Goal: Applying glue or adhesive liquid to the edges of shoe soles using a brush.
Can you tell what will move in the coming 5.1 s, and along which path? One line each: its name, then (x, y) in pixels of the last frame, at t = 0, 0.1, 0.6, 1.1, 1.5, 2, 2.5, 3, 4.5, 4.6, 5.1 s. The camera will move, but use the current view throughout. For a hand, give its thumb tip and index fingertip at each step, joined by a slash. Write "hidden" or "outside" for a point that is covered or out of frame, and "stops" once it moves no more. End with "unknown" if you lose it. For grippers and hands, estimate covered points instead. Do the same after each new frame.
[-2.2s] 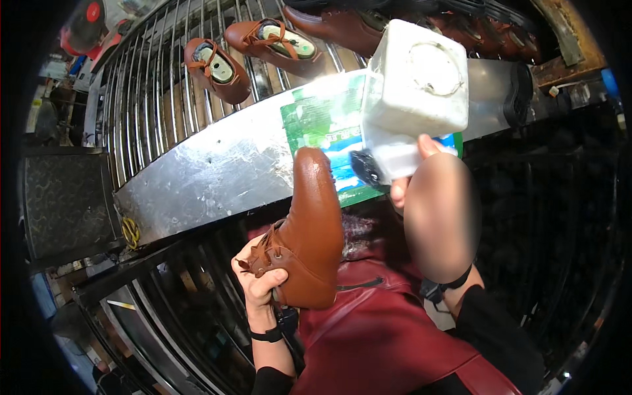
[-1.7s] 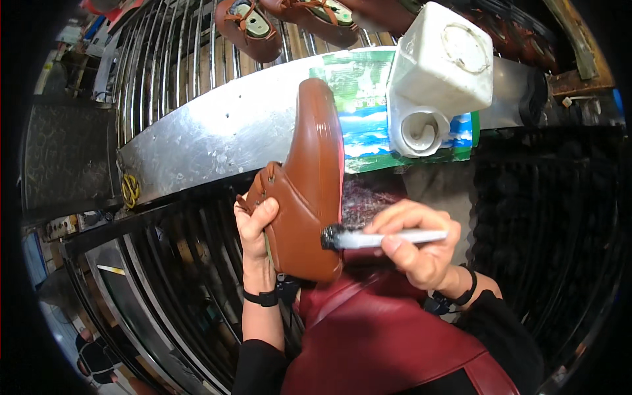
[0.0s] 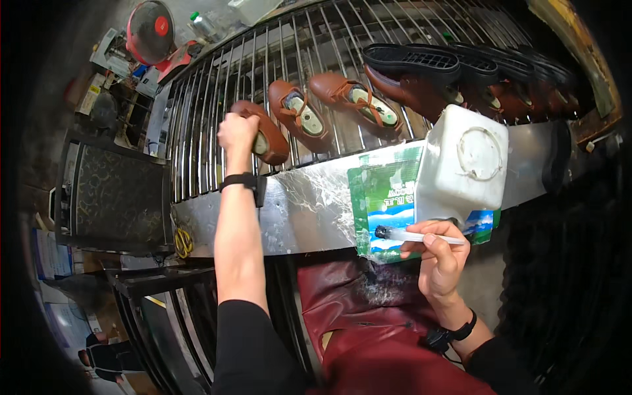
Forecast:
white-handled glue brush: (417, 237) (411, 237) (422, 256) (460, 233) (442, 241) (371, 232) (377, 333) (392, 337) (446, 239) (439, 235) (392, 315)
brown leather shoe: (263, 133) (252, 133) (279, 141) stops
brown leather shoe: hidden hidden outside outside (284, 312) (328, 273) (331, 280) (340, 279) (347, 281) (350, 284) (343, 282)
left hand: (254, 116)/(236, 120) (250, 122)/(218, 124) outside (145, 384)/(137, 383) (296, 294)/(284, 285) (330, 283)/(326, 282) (330, 276)/(324, 271) (335, 273)/(326, 257) (327, 312)/(319, 272) (328, 314)/(322, 274) (316, 293)/(325, 265)
right hand: (431, 235)/(424, 230) (427, 237)/(421, 233) (440, 251)/(430, 250) (456, 231)/(460, 224) (463, 233)/(453, 236) (368, 227)/(367, 227) (374, 339)/(371, 331) (387, 341)/(385, 330) (469, 224)/(455, 229) (462, 220)/(448, 224) (392, 318)/(393, 312)

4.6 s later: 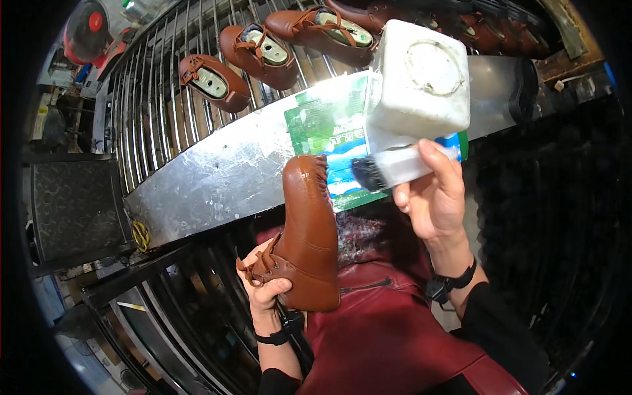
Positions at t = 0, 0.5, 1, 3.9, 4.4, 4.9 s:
white-handled glue brush: (400, 165) (359, 271) (366, 311) (412, 172) (323, 215) (324, 205)
brown leather shoe: (304, 240) (299, 236) (285, 223) (190, 102) stops
brown leather shoe: hidden hidden hidden (180, 324) (284, 242) (286, 247)
left hand: (288, 281)/(274, 235) (269, 258)/(275, 223) (248, 237)/(257, 211) (207, 343)/(185, 334) (279, 248)/(271, 247) (281, 247)/(275, 245)
right hand: (426, 144)/(408, 152) (360, 274)/(361, 267) (362, 318)/(361, 305) (417, 164)/(410, 166) (325, 206)/(323, 205) (319, 200)/(318, 201)

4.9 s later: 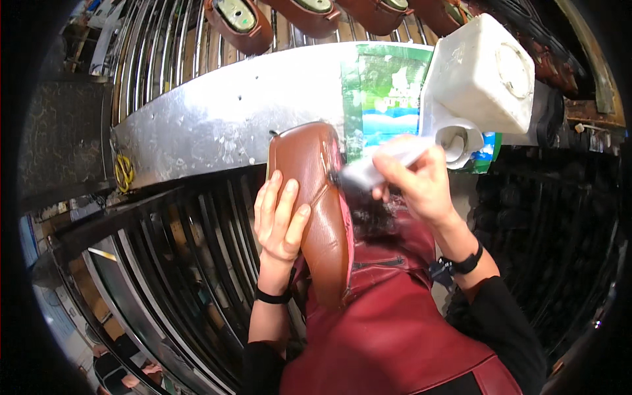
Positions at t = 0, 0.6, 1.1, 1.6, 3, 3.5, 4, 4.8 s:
white-handled glue brush: (380, 166) (408, 247) (461, 299) (462, 160) (421, 282) (460, 249) (423, 164) (442, 165)
brown leather shoe: (314, 207) (324, 210) (326, 186) (270, 87) (317, 189) (314, 177) (235, 89) (220, 17)
left hand: (305, 206)/(303, 203) (313, 199)/(311, 185) (317, 169)/(291, 122) (272, 147)/(239, 89) (277, 187)/(293, 162) (283, 206)/(299, 179) (198, 85)/(185, 70) unknown
right hand: (379, 159)/(373, 161) (415, 250)/(406, 242) (448, 313)/(454, 293) (467, 155)/(460, 153) (407, 291)/(416, 275) (462, 259)/(448, 245) (447, 157)/(434, 163) (467, 158)/(452, 163)

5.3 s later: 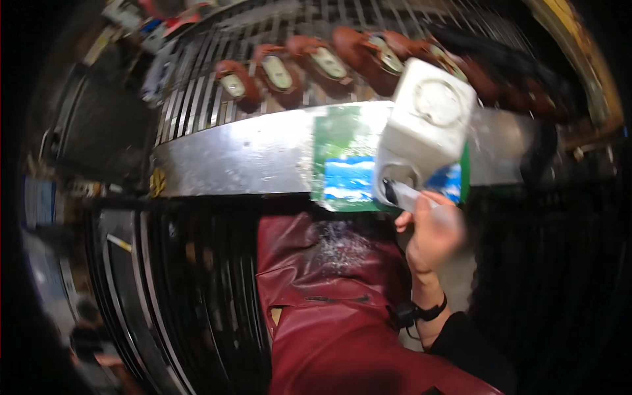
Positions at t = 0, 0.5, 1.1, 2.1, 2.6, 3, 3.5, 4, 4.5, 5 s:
white-handled glue brush: (410, 198) (411, 195) (314, 203) (327, 240) (310, 250) (365, 173) (410, 197) (363, 219) (328, 266) (336, 245)
brown leather shoe: hidden (121, 265) (278, 221) (280, 224) (278, 201) (258, 132) (298, 218) (299, 225) (279, 209) (275, 201)
right hand: (419, 199)/(420, 196) (424, 185)/(417, 188) (319, 192)/(319, 194) (330, 249)/(327, 240) (302, 270)/(309, 244) (370, 174)/(371, 167) (424, 185)/(415, 190) (377, 211)/(373, 218) (327, 275)/(331, 266) (339, 260)/(325, 232)

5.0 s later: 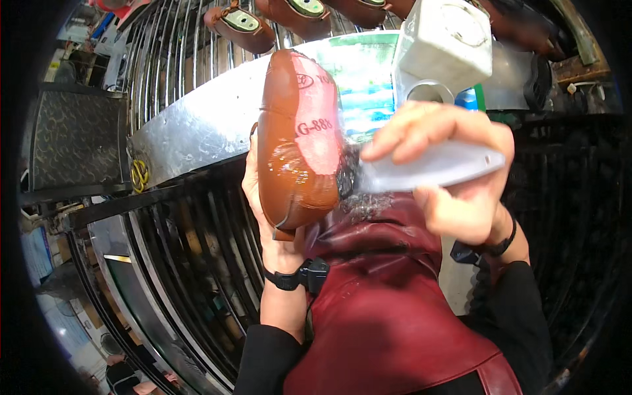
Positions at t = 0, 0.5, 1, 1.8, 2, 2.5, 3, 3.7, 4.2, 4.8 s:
white-handled glue brush: (420, 170) (354, 123) (399, 107) (408, 135) (446, 127) (434, 118) (360, 137) (352, 133) (391, 208) (411, 205)
brown leather shoe: (298, 143) (252, 90) (190, 42) (220, 29) stops
brown leather shoe: hidden hidden hidden hidden hidden (123, 312) (303, 174) (303, 174) (302, 179) (310, 158)
left hand: (277, 167)/(285, 145) (227, 121)/(220, 105) (191, 38)/(172, 48) outside outside (146, 349)/(126, 316) (296, 180)/(293, 172) (294, 174)/(290, 165) (299, 170)/(287, 152) (281, 141)/(279, 107)
right hand: (424, 189)/(404, 156) (382, 102)/(370, 110) (422, 97)/(413, 108) (425, 123)/(419, 126) (447, 122)/(444, 119) (430, 113)/(431, 111) (369, 124)/(366, 125) (350, 127)/(349, 128) (388, 221)/(374, 207) (402, 227)/(393, 189)

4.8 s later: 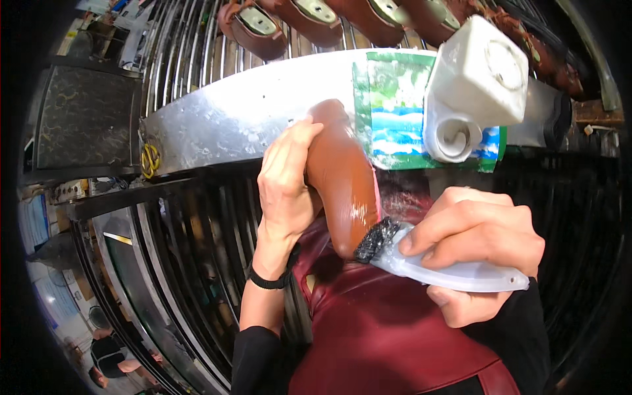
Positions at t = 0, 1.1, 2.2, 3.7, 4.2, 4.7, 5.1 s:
white-handled glue brush: (439, 265) (463, 152) (420, 270) (418, 142) (419, 170) (460, 180) (467, 158)
brown leather shoe: (342, 183) (340, 199) (326, 171) (216, 50) (225, 42) stops
left hand: (314, 161)/(317, 128) (321, 223)/(312, 182) (296, 162)/(312, 147) (207, 34)/(178, 40) unknown
right hand: (427, 279)/(429, 253) (483, 143)/(468, 146) (411, 276)/(416, 261) (436, 137)/(426, 142) (437, 160)/(428, 166) (466, 173)/(461, 172) (458, 153)/(465, 148)

